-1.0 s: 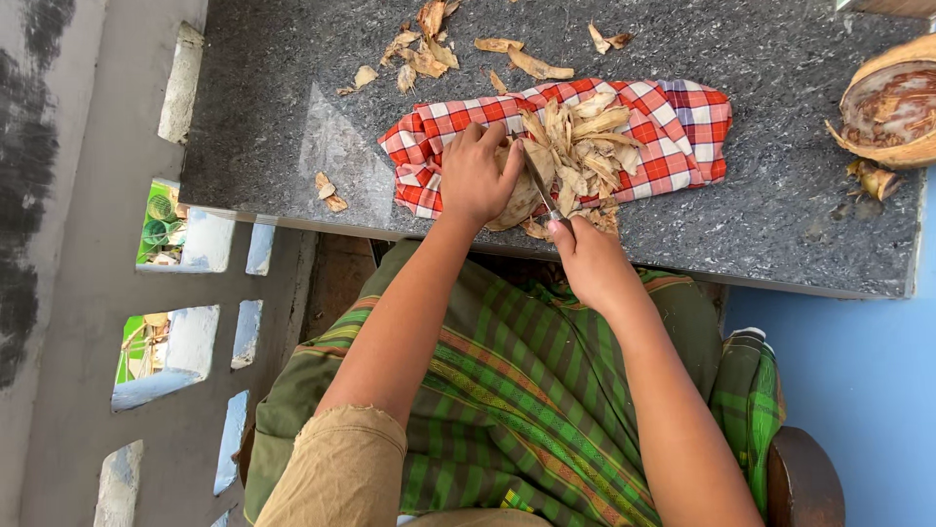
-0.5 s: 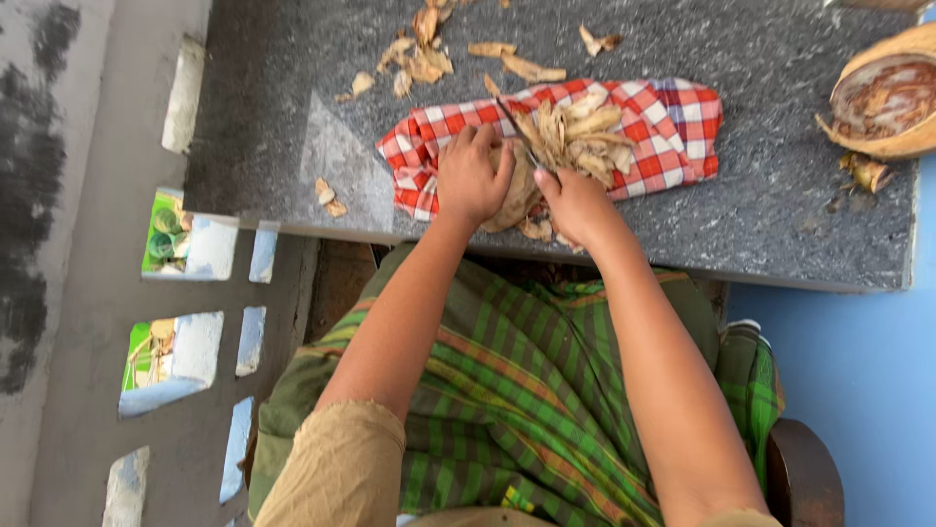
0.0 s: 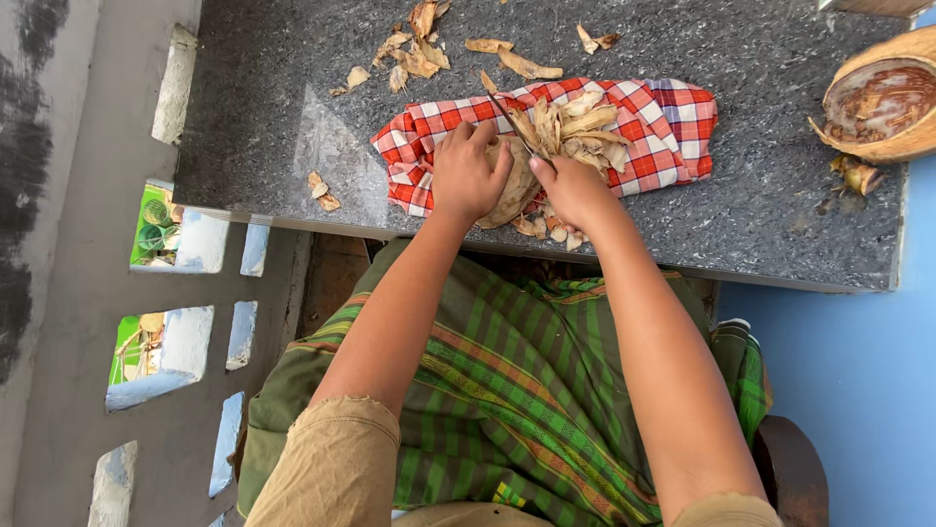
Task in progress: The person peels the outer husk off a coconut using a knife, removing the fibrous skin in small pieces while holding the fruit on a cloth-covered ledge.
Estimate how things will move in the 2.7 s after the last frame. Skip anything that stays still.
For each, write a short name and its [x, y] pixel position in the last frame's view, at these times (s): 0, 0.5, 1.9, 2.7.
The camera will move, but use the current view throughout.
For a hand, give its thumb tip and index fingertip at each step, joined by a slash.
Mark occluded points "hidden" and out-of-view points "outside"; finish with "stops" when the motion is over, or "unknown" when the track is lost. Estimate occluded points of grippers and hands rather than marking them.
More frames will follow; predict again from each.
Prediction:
dark-bladed knife: [522, 138] [543, 154] [509, 195] [495, 190]
left hand: [506, 145]/[492, 141] [512, 148]/[498, 144] [500, 222]/[459, 132] [501, 220]/[466, 140]
right hand: [533, 159]/[548, 187] [557, 180]/[567, 212] [518, 236]/[529, 233] [505, 230]/[519, 233]

